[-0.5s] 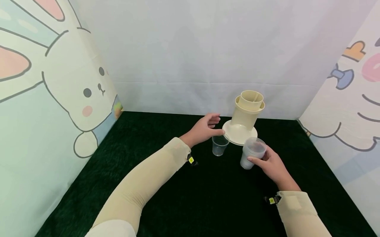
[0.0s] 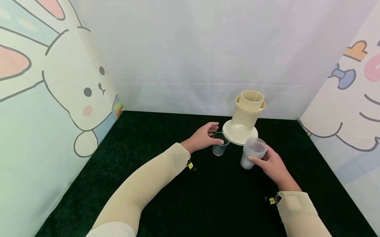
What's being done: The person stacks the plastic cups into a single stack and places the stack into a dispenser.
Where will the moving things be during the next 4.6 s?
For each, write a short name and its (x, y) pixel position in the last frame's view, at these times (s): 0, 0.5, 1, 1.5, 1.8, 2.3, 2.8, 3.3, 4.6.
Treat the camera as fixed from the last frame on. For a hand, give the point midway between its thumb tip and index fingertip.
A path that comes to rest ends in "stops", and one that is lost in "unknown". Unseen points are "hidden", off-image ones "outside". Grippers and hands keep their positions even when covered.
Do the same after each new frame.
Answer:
clear plastic cup: (220, 145) (220, 144) (220, 144) (223, 141) (228, 133) (238, 121) (260, 128) (266, 133) (255, 149)
left hand: (223, 132) (224, 138) (224, 138) (227, 135) (232, 126) (241, 114) (265, 121) (273, 127) (261, 143)

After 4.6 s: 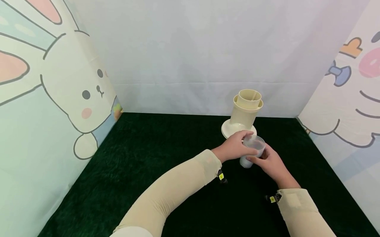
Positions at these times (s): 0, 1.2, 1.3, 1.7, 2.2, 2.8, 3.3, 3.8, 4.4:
stack of translucent plastic cups: (251, 153) (252, 144) (252, 139) (257, 115) (263, 86) (259, 77) (252, 92) (250, 96) (250, 97)
left hand: (259, 142) (253, 139) (254, 134) (259, 107) (265, 73) (262, 65) (251, 83) (249, 90) (250, 88)
right hand: (252, 148) (259, 140) (259, 135) (264, 109) (269, 78) (264, 69) (255, 88) (260, 88) (260, 87)

